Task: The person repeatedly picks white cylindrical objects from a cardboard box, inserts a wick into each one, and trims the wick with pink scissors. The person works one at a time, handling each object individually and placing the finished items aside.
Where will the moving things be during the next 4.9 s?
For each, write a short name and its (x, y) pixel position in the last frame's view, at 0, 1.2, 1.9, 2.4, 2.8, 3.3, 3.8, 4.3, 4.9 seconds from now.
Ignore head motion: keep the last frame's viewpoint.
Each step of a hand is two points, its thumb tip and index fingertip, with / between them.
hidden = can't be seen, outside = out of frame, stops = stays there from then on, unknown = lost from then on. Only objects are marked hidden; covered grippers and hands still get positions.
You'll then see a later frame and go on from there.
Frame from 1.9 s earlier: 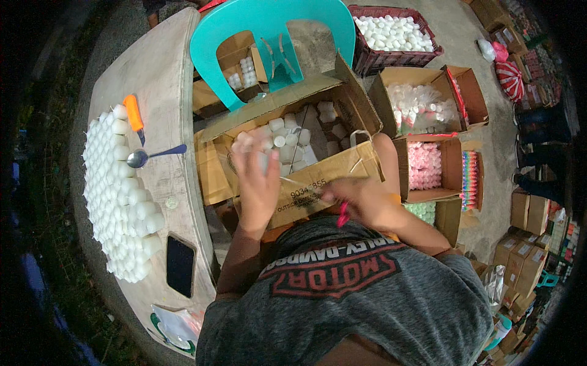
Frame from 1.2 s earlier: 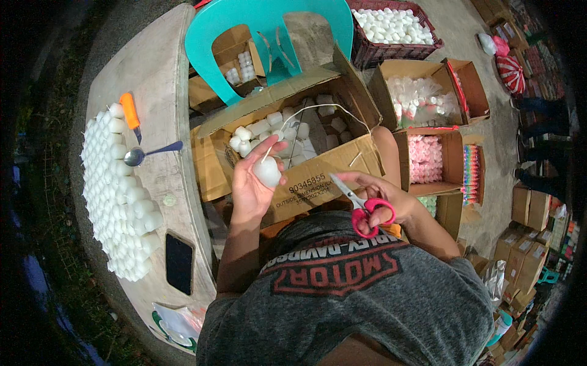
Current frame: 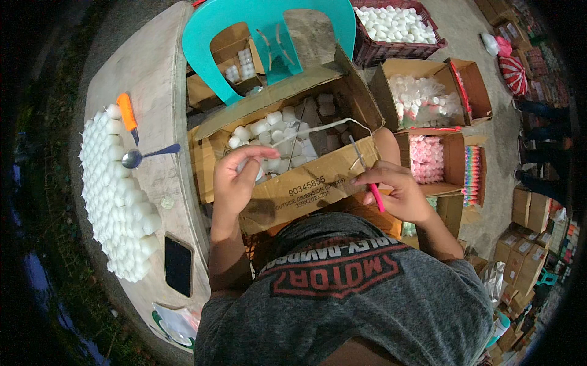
pink-handled scissors: (371, 183) (363, 180) (358, 183) (348, 211) (349, 228) (352, 229) (352, 224) (353, 223) (360, 222)
white cylindrical candle: hidden hidden (294, 157) (306, 183) (305, 192) (305, 195) (304, 195) (304, 199) (283, 137)
long white wick string: (321, 127) (378, 127) (371, 142) (379, 139) (379, 147) (377, 148) stops
left hand: (260, 157)/(272, 152) (296, 152)/(300, 147) (277, 158)/(293, 143) (304, 205)/(296, 160) (305, 215)/(295, 172) (308, 216)/(297, 183) (307, 216)/(295, 186) (306, 219)/(296, 187) (294, 136)/(287, 133)
right hand: (361, 206)/(359, 186) (367, 170)/(367, 164) (359, 165)/(356, 161) (337, 193)/(336, 177) (335, 205)/(338, 193) (339, 206)/(341, 194) (338, 208)/(337, 194) (338, 211)/(339, 195) (360, 205)/(361, 184)

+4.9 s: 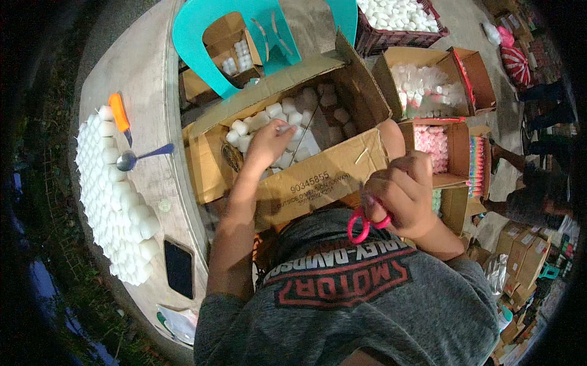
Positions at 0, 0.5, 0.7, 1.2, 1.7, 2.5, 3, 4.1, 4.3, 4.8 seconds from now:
pink-handled scissors: (368, 223) (387, 207) (382, 208) (357, 185) (351, 218) (355, 223) (356, 218) (331, 199) stops
white cylindrical candle: hidden hidden hidden (296, 144) (305, 171) (309, 185) (310, 186) (297, 165) (299, 174) (273, 173)
long white wick string: (382, 148) (381, 141) (380, 139) (379, 133) (370, 145) (386, 151) (383, 149) (378, 151) (380, 150) (309, 178)
left hand: (295, 129)/(287, 127) (300, 160)/(303, 151) (300, 162)/(307, 151) (284, 150)/(299, 131) (272, 174)/(305, 151) (298, 204)/(300, 161) (310, 211)/(294, 160) (280, 165)/(291, 126) (311, 175)/(303, 144) (260, 170)/(270, 148)
right hand: (367, 205)/(368, 183) (376, 191)/(380, 184) (372, 189)/(375, 180) (360, 173)/(347, 154) (340, 192)/(343, 176) (343, 198)/(349, 185) (347, 203)/(346, 187) (321, 188)/(326, 179) (324, 189)/(330, 177) (326, 187)/(328, 176)

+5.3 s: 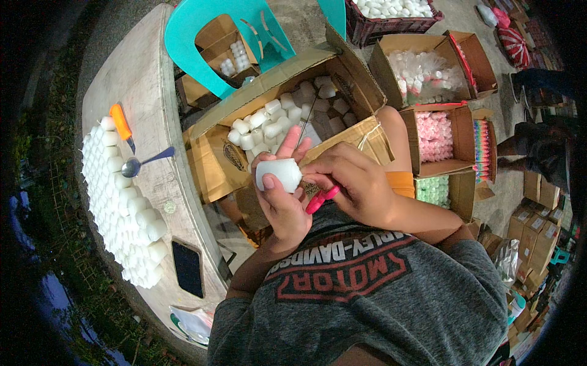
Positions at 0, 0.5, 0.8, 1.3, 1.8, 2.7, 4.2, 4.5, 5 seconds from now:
pink-handled scissors: (323, 197) (326, 198) (324, 199) (283, 253) hidden hidden (350, 187) (346, 207) (352, 205)
white cylindrical candle: (278, 175) (281, 179) (270, 177) (249, 178) (230, 179) (250, 165) (300, 192) (300, 182) (294, 192)
long white wick string: (369, 134) (369, 134) (369, 139) (313, 160) (267, 179) (322, 155) (323, 162) (348, 148) (359, 147)
left hand: (255, 176)/(277, 151) (262, 178)/(273, 155) (252, 173)/(258, 154) (230, 153)/(237, 144) (218, 167)/(225, 156) (231, 155)/(236, 147) (289, 173)/(301, 175) (306, 173)/(307, 168) (315, 183)/(313, 184)
right hand: (317, 186)/(312, 169) (321, 182)/(314, 170) (319, 185)/(312, 173) (267, 222)/(239, 195) (270, 315)/(241, 313) (266, 321)/(235, 319) (340, 170)/(341, 161) (337, 189)/(333, 179) (328, 194)/(326, 185)

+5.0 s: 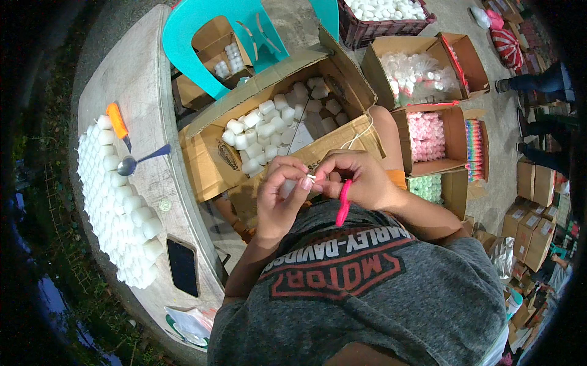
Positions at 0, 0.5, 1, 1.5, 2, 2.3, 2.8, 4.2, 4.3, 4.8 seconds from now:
pink-handled scissors: (344, 199) (334, 205) (334, 203) (342, 199) (337, 195) (329, 193) (354, 161) (328, 210) (327, 209) (361, 178)
white cylindrical candle: (287, 188) (291, 191) (291, 189) (289, 187) (287, 193) (273, 166) (291, 175) (291, 193) (291, 192) (271, 176)
long white wick string: (349, 143) (334, 144) (350, 145) (359, 135) (341, 138) (347, 138) (328, 145) (327, 154) (329, 153) (327, 143)
left hand: (308, 179)/(305, 179) (312, 185)/(306, 175) (303, 177)/(302, 171) (309, 176)/(305, 171) (300, 181)/(297, 175) (281, 166)/(268, 143) (292, 167)/(298, 166) (293, 196)/(311, 172) (294, 194)/(312, 170) (285, 170)/(290, 164)
right hand: (320, 188)/(318, 180) (318, 184)/(326, 172) (318, 183)/(318, 174) (332, 176)/(333, 165) (319, 188)/(322, 178) (306, 183)/(302, 168) (347, 152)/(339, 140) (325, 234)/(328, 221) (323, 229)/(327, 224) (348, 173)/(361, 126)

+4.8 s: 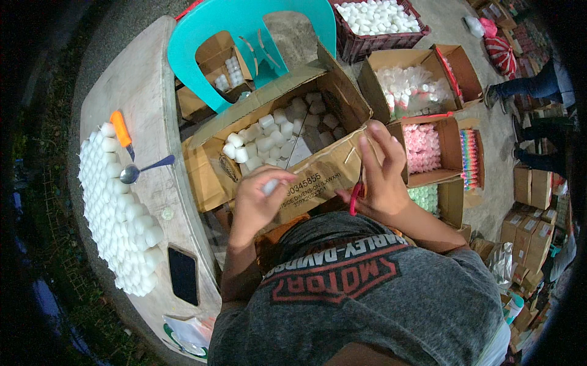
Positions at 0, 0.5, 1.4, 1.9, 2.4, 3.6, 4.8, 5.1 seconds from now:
pink-handled scissors: (358, 188) (339, 191) (332, 173) (321, 217) (320, 224) (321, 214) (319, 217) (332, 212)
white cylindrical candle: hidden hidden (288, 164) (278, 191) (275, 197) (286, 206) (282, 204) (274, 204)
long white wick string: (326, 156) (363, 136) (356, 135) (351, 146) (352, 150) (354, 152) (311, 199) (307, 198)
left hand: (285, 182)/(290, 176) (269, 157)/(265, 141) (279, 159)/(291, 149) (292, 207)/(268, 177) (297, 209)/(269, 188) (299, 210)/(281, 209) (306, 213)/(275, 199) (306, 220)/(271, 189)
right hand: (345, 184)/(358, 139) (339, 177)/(336, 171) (331, 167)/(318, 146) (305, 204)/(304, 191) (308, 207)/(308, 196) (319, 208)/(310, 200) (319, 209)/(310, 192) (325, 203)/(322, 192)

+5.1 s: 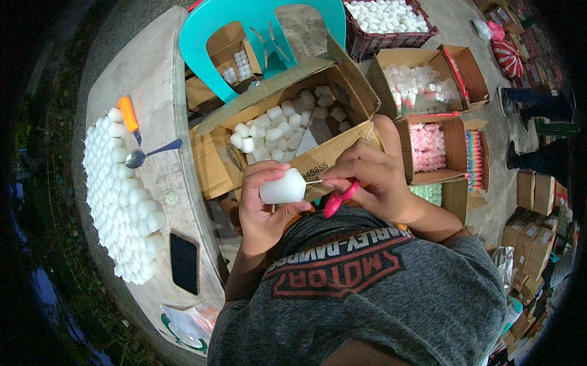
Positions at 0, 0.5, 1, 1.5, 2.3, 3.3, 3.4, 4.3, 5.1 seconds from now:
pink-handled scissors: (341, 197) (339, 193) (332, 201) (331, 196) (332, 204) (339, 207) (332, 214) (344, 204) (342, 205)
white cylindrical candle: (283, 188) (279, 188) (289, 191) (295, 189) (292, 197) (295, 201) (285, 198) (294, 197) (278, 198)
long white wick string: (316, 182) (317, 179) (366, 139) (362, 138) (307, 178) (306, 182) (361, 143) (359, 139) (308, 185)
left hand: (313, 206)/(280, 173) (310, 211)/(272, 174) (318, 217)/(274, 165) (306, 192)/(295, 169) (289, 189)/(299, 180) (293, 191)/(302, 186) (306, 188)/(306, 181) (314, 189)/(309, 184) (299, 191)/(297, 184)
right hand: (334, 188)/(332, 176) (331, 186)/(328, 174) (324, 195)/(316, 181) (324, 193)/(313, 172) (328, 186)/(326, 176) (325, 197)/(322, 182) (327, 195)/(321, 186) (324, 190)/(328, 179) (327, 189)/(326, 175)

